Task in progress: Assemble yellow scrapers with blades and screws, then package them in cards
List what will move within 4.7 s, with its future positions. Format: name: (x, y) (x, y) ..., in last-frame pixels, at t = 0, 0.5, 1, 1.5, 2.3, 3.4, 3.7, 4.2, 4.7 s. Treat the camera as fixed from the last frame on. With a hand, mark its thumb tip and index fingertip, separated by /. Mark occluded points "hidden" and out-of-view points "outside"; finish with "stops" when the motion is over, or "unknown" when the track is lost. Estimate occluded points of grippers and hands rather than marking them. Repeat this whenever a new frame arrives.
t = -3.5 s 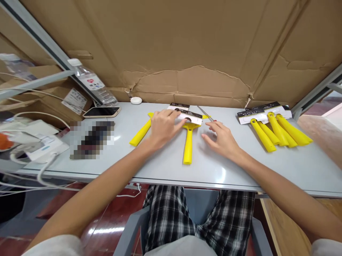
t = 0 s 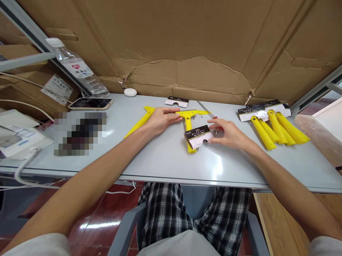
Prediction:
yellow scraper: (189, 127) (185, 119) (181, 114) (189, 122) (191, 128) (199, 144) (198, 146) stops
black and white packaging card: (199, 137) (201, 137) (199, 143) (197, 139) (195, 138) (196, 131) (196, 133) (191, 126) (192, 125)
left hand: (182, 115)/(180, 110) (174, 109)/(173, 103) (167, 104)/(165, 100) (176, 112)/(175, 107) (183, 119)/(179, 115) (192, 141)/(198, 134) (189, 142)/(195, 137) (184, 135)/(188, 131) (185, 133)/(188, 129)
right hand: (207, 142)/(206, 123) (207, 142)/(206, 124) (206, 148)/(204, 130) (203, 144)/(205, 129) (204, 142)/(204, 137) (204, 144)/(205, 141) (194, 157)/(195, 144) (196, 160)/(191, 146) (198, 163)/(193, 149)

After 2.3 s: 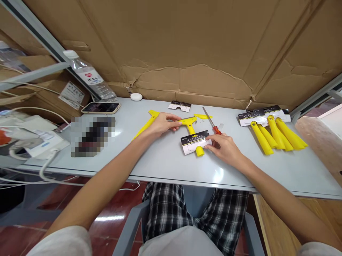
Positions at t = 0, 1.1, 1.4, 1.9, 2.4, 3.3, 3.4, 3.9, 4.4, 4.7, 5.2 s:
yellow scraper: (192, 133) (199, 151) (199, 152) (195, 149) (197, 150) (196, 150) (195, 149) (196, 151) (196, 151) (195, 153) (194, 153)
black and white packaging card: (196, 142) (197, 136) (196, 137) (193, 131) (193, 130) (192, 131) (192, 131) (191, 130) (191, 130) (192, 131) (194, 130)
left hand: (185, 124)/(182, 120) (193, 146)/(198, 140) (190, 146)/(195, 142) (186, 140)/(190, 136) (187, 138)/(190, 133) (186, 137)/(188, 132) (186, 137)/(188, 132) (184, 136)/(185, 127) (175, 152)/(173, 139) (174, 152)/(174, 138) (178, 148)/(184, 140)
right hand: (205, 146)/(205, 142) (204, 149)/(205, 145) (195, 160)/(196, 148) (197, 163)/(192, 150) (198, 166)/(194, 153) (196, 161)/(194, 151) (193, 161)/(194, 151) (205, 151)/(201, 146) (205, 156)/(200, 143) (206, 159)/(196, 144) (211, 157)/(201, 143)

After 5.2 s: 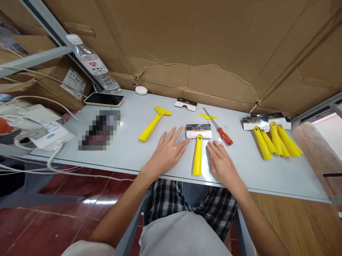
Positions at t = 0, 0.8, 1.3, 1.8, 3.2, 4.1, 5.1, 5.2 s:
yellow scraper: (198, 153) (198, 153) (198, 153) (198, 153) (274, 141) hidden (266, 146) (266, 146)
black and white packaging card: (199, 131) (199, 131) (199, 131) (199, 131) (269, 122) (263, 128) stops
left hand: (184, 147)/(189, 140) (182, 150)/(182, 138) (182, 150)/(183, 138) (182, 151)/(183, 138) (181, 151)/(182, 138) (161, 136)/(163, 130) (153, 132)/(154, 127) (157, 134)/(158, 129)
right hand: (214, 158)/(205, 144) (206, 157)/(208, 144) (207, 157)/(208, 143) (208, 157)/(208, 145) (269, 130)/(269, 124) (246, 139)/(247, 133) (238, 141)/(238, 136) (238, 141)/(237, 136)

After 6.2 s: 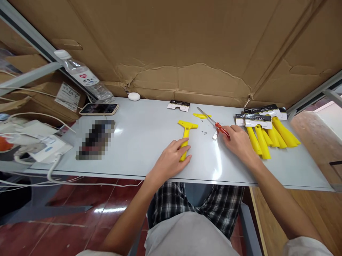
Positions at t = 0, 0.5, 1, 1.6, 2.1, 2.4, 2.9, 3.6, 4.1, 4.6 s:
yellow scraper: (185, 139) (188, 144) (193, 152) stops
red-handled screwdriver: (216, 124) (225, 122) (223, 119) stops
thin metal blade: (216, 134) (216, 134) (216, 134) (219, 133) (183, 122) (183, 121) (190, 122) (190, 121) (188, 123) (188, 126)
left hand: (189, 154)/(192, 149) (192, 163)/(194, 155) (198, 177)/(200, 165) (189, 126)/(190, 126) (188, 123)/(190, 122) (187, 123)/(186, 122) (189, 126)/(184, 125) (187, 126)/(184, 124) (187, 130)/(186, 126) (186, 131)/(186, 132)
right hand: (226, 133)/(223, 129) (232, 130)/(231, 125) (226, 135)/(216, 131) (221, 138)/(223, 139) (194, 126)/(199, 127) (192, 124)/(195, 125) (201, 130)/(201, 128) (202, 129)/(200, 127) (201, 131)/(199, 130) (201, 134)/(198, 135)

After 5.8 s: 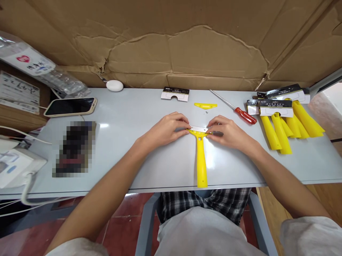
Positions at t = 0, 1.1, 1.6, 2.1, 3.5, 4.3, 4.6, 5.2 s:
left hand: (190, 132)/(193, 131) (189, 130)/(191, 132) (187, 129)/(189, 131) (186, 130)/(187, 131) (188, 133)/(189, 134) (188, 133)/(191, 129) (177, 135)/(178, 122) (177, 147)/(174, 132)
right hand: (209, 135)/(205, 135) (210, 132)/(206, 129) (214, 127)/(211, 124) (211, 126)/(208, 124) (215, 118)/(214, 119) (220, 117)/(216, 118) (217, 135)/(217, 124) (215, 147)/(219, 129)

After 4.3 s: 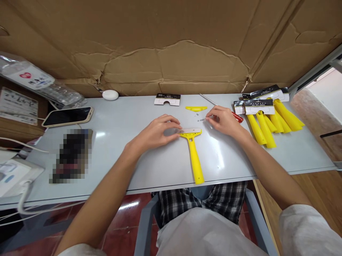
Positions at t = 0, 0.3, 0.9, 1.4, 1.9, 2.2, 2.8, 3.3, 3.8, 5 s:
yellow blade clamp plate: (196, 109) (196, 109) (196, 109) (196, 109) (191, 104) (188, 102) (190, 120) (188, 125) (185, 127) (187, 132)
left hand: (180, 134)/(183, 130) (169, 136)/(170, 124) (171, 148)/(167, 134) (170, 148)/(168, 135) (171, 148)/(168, 135) (169, 148)/(168, 136) (180, 127)/(182, 122) (177, 130)/(178, 125) (174, 128)/(177, 125) (176, 133)/(180, 131)
right hand: (209, 118)/(206, 119) (208, 134)/(208, 124) (206, 146)/(210, 129) (211, 136)/(210, 129) (195, 106)/(193, 104) (193, 103)/(185, 97) (194, 122)/(200, 111) (192, 125)/(199, 121) (195, 129)/(194, 126) (199, 131)/(196, 132)

